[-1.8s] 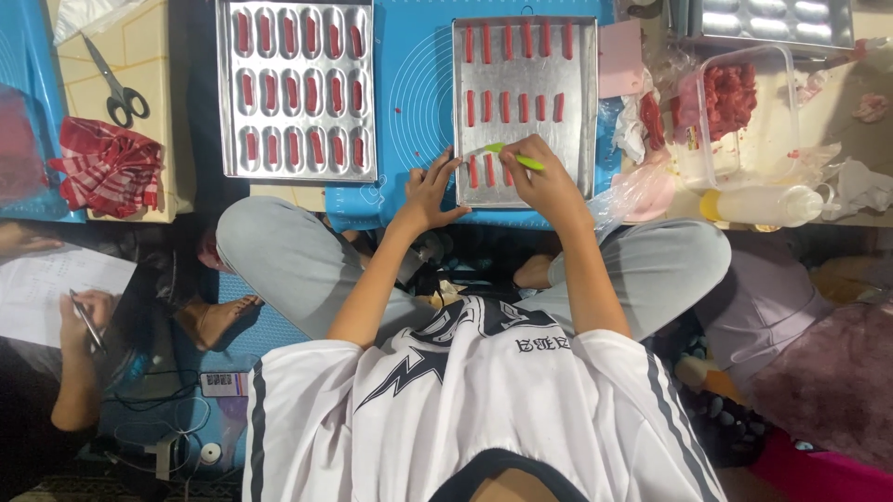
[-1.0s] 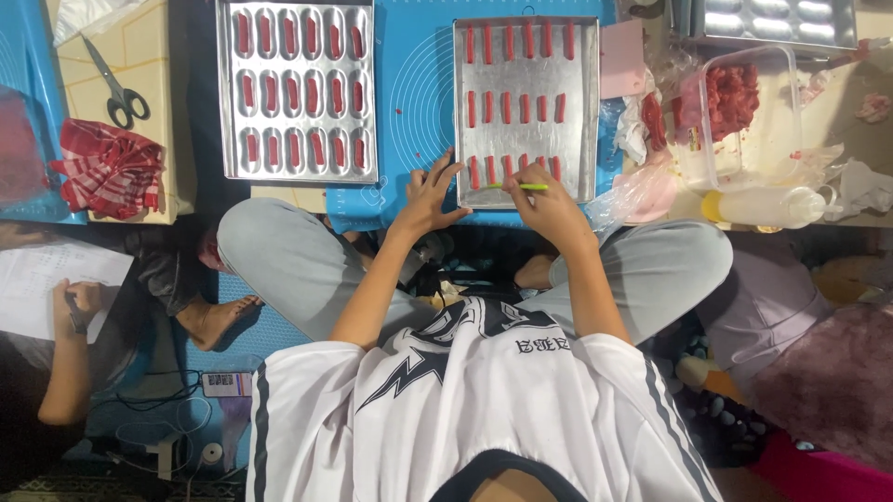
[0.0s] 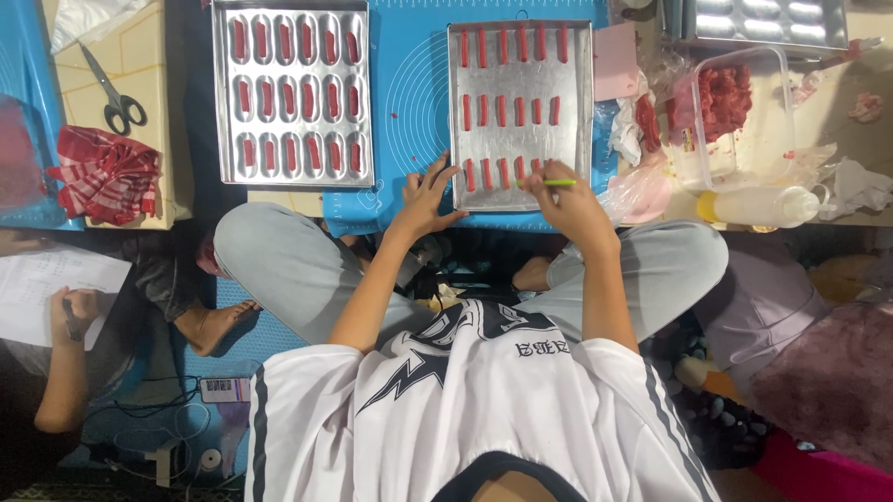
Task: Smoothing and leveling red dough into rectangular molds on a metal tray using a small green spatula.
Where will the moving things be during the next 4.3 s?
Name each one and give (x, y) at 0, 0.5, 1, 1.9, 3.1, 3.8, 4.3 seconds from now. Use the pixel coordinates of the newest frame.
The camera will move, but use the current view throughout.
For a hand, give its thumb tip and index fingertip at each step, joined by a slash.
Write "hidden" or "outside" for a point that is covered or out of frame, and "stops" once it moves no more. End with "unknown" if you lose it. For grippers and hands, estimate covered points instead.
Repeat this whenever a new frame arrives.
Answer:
small green spatula: (546, 183) (531, 194) (557, 164) (548, 202) (577, 194) (583, 190) (577, 163)
right hand: (531, 178)/(537, 191) (527, 188)/(523, 197) (548, 157)/(543, 167) (544, 194)/(539, 204) (568, 184)/(565, 200) (572, 184)/(567, 194) (570, 156)/(568, 166)

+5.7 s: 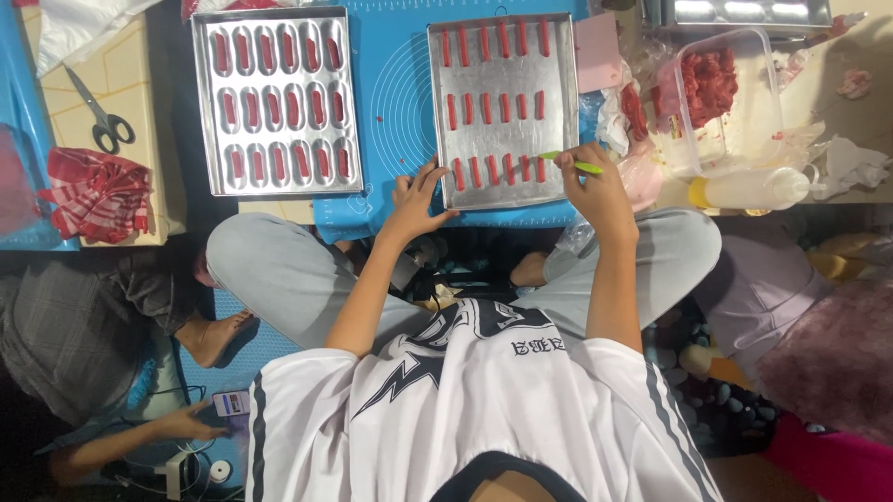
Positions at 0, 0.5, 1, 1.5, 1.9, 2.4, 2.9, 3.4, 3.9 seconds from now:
flat metal tray with red dough strips: (505, 113) (505, 113) (498, 108) (367, 85) (262, 102) stops
small green spatula: (571, 162) (580, 171) (673, 182) (672, 182) (675, 180) (672, 184) (732, 249) (704, 262) (701, 257)
empty metal mold tray: (746, 11) (746, 11) (746, 11) (746, 11) (746, 11) (746, 11) (746, 11) outside outside
left hand: (459, 210)/(449, 167) (447, 188)/(439, 165) (435, 162)/(430, 161) (279, 145)/(267, 115) (189, 160)/(182, 135) (191, 157)/(185, 143) outside (647, 43)/(674, 17) outside
right hand: (567, 154)/(561, 164) (573, 163)/(566, 172) (704, 176)/(676, 176) (709, 172)/(680, 179) (712, 166)/(683, 175) (705, 171)/(678, 180) (777, 242)/(759, 254) (746, 238)/(739, 257) (739, 232)/(736, 251)

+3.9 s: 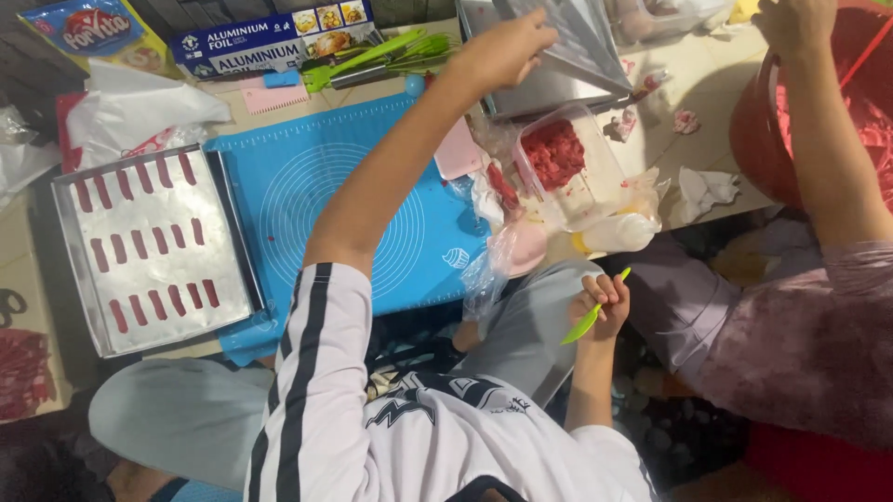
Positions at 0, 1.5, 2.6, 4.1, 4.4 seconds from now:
small green spatula: (596, 308) (453, 209) stops
empty metal mold tray: (575, 33) (334, 257) (350, 241) stops
crumpled white tissue: (487, 197) (495, 177) (416, 195) (403, 210) (410, 195)
left hand: (528, 58)/(541, 48) (379, 342)/(375, 329) (352, 325)/(308, 285) (348, 317)/(315, 291) (349, 317)/(316, 291)
right hand: (618, 281)/(616, 300) (492, 216)/(479, 185) (408, 221)/(406, 212) (400, 213)/(398, 195) (410, 196)/(405, 183)

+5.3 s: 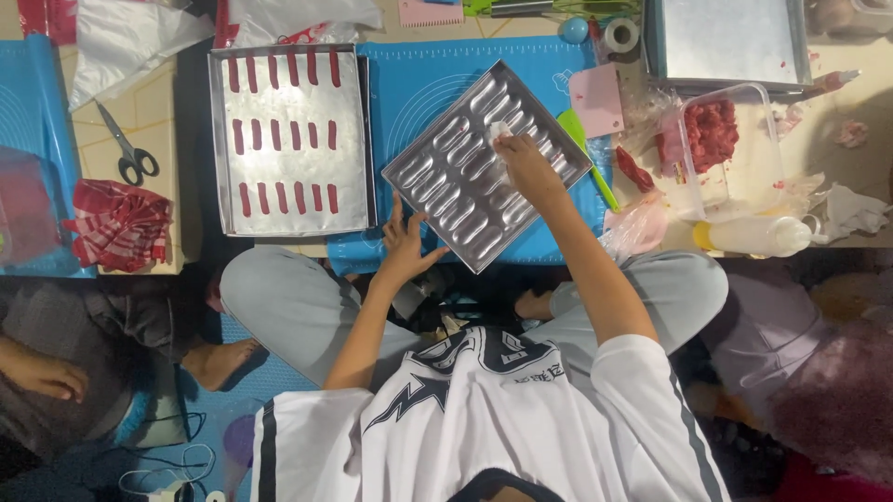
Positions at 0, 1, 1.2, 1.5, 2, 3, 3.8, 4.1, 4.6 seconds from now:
crumpled white tissue: (500, 137) (553, 155) (544, 157) (535, 163) (533, 177) (554, 170) (500, 222) (472, 234) (513, 180)
right hand: (509, 163)/(496, 144) (559, 164)/(561, 157) (553, 166)/(554, 156) (535, 181)/(531, 175) (532, 180)/(529, 160) (559, 178)/(571, 167) (505, 232)/(505, 219) (481, 245)/(483, 230) (518, 190)/(522, 182)

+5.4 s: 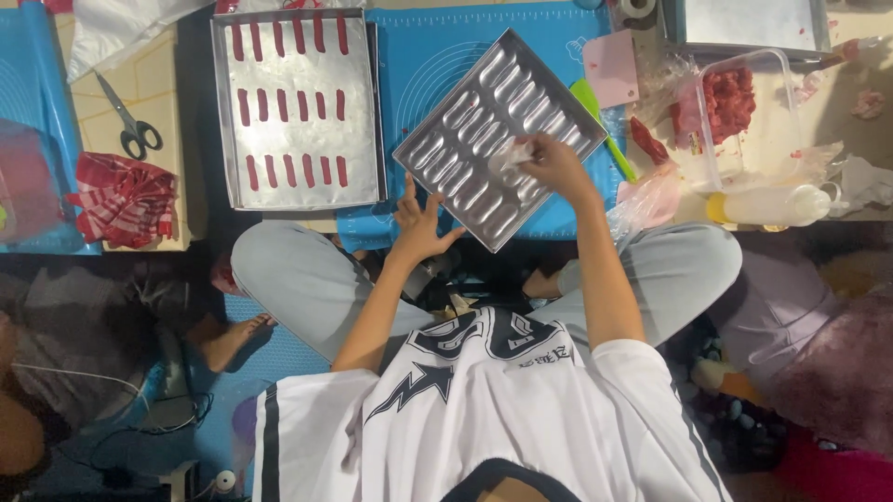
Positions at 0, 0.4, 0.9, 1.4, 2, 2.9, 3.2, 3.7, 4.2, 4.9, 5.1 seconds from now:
crumpled white tissue: (509, 158) (502, 154) (486, 182) (534, 138) (467, 183) (460, 141) (493, 123) (449, 123) (483, 142) (523, 92) (517, 75)
right hand: (519, 169)/(521, 149) (505, 162)/(506, 151) (488, 192)/(487, 176) (533, 139)/(540, 125) (478, 189)/(472, 172) (469, 145)/(464, 134) (506, 124)/(504, 111) (449, 128)/(452, 109) (482, 145)/(480, 130) (534, 107)/(533, 90) (523, 96)/(526, 78)

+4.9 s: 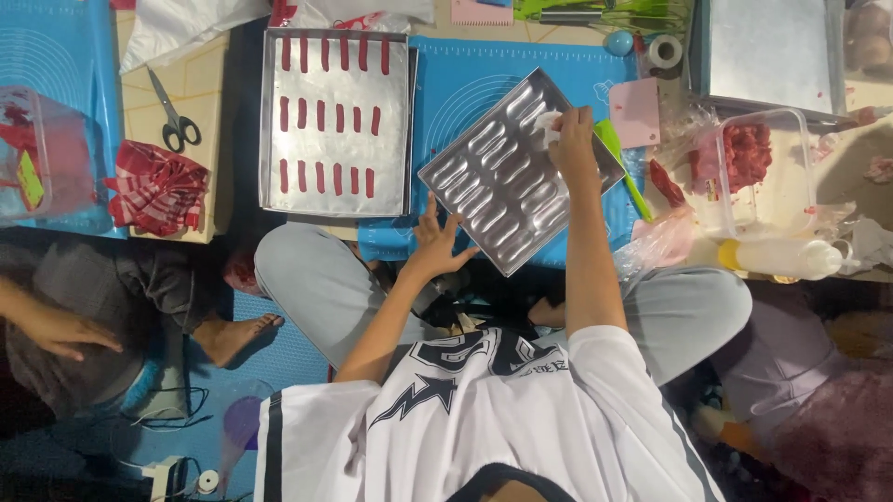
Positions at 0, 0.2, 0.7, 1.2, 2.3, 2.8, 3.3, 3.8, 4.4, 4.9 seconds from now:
empty metal mold tray: (522, 172) (522, 172) (522, 172) (522, 172) (522, 172) (540, 151) (544, 134) stops
crumpled white tissue: (548, 128) (545, 112) (529, 82) (527, 94) (451, 190) (533, 140) (462, 143) (513, 132) (498, 158) (514, 169)
left hand: (480, 244)/(460, 221) (480, 245)/(461, 221) (478, 247)/(462, 215) (478, 248)/(463, 217) (478, 242)/(457, 211) (484, 214)/(466, 177) (490, 204)/(463, 156) (489, 200)/(466, 154) (490, 199)/(466, 162) (492, 202)/(472, 164)
right hand: (557, 143)/(559, 128) (548, 132)/(553, 116) (533, 95)/(539, 79) (520, 111)/(528, 82) (464, 205)/(450, 194) (540, 143)/(530, 131) (468, 159)/(458, 147) (526, 145)/(521, 139) (501, 176)/(494, 161) (510, 192)/(505, 180)

